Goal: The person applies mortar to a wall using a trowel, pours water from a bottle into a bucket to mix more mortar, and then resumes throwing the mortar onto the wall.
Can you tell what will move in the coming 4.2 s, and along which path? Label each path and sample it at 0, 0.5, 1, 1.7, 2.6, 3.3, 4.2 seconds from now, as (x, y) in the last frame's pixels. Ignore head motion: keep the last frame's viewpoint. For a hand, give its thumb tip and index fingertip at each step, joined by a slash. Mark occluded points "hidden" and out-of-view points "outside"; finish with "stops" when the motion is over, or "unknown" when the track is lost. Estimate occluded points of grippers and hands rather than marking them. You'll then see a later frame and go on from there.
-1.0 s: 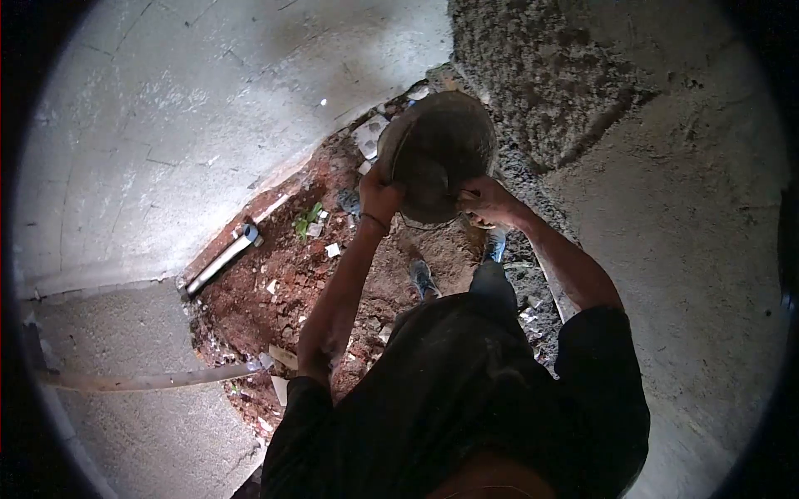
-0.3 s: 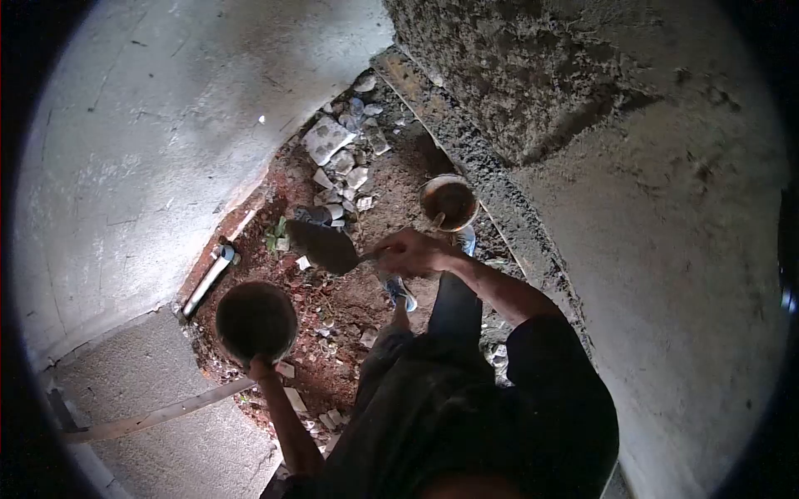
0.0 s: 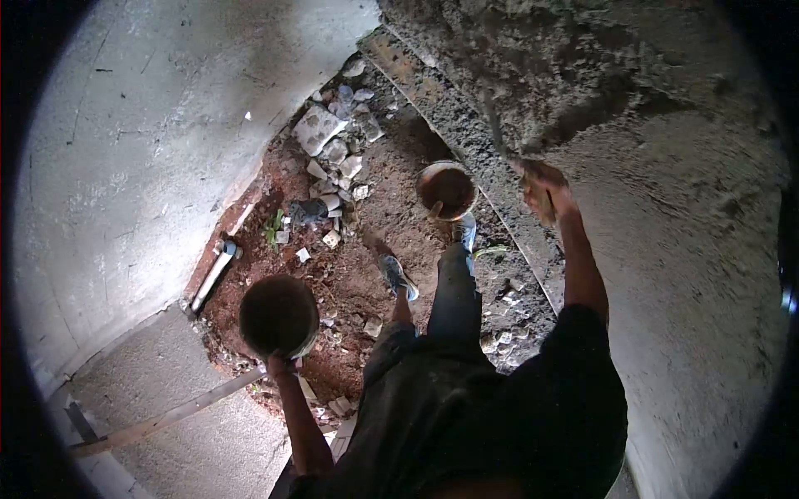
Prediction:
dark mortar bucket: (278, 318) (299, 241) (294, 290) (282, 301) (308, 256) (297, 283) (323, 321)
mason's trowel: (509, 150) (476, 132) (503, 102) (269, 366) (361, 285) (330, 279) (312, 279)
left hand: (278, 342)/(278, 339) (292, 300)/(277, 284) (294, 328)/(286, 318) (290, 338)/(283, 330) (286, 286)/(274, 262) (270, 291)/(260, 266) (328, 362)/(318, 353)
right hand: (525, 178)/(514, 171) (484, 152)/(490, 146) (508, 126)/(519, 114) (329, 362)/(317, 350) (422, 323)/(418, 300) (363, 295)/(366, 290) (361, 294)/(352, 273)

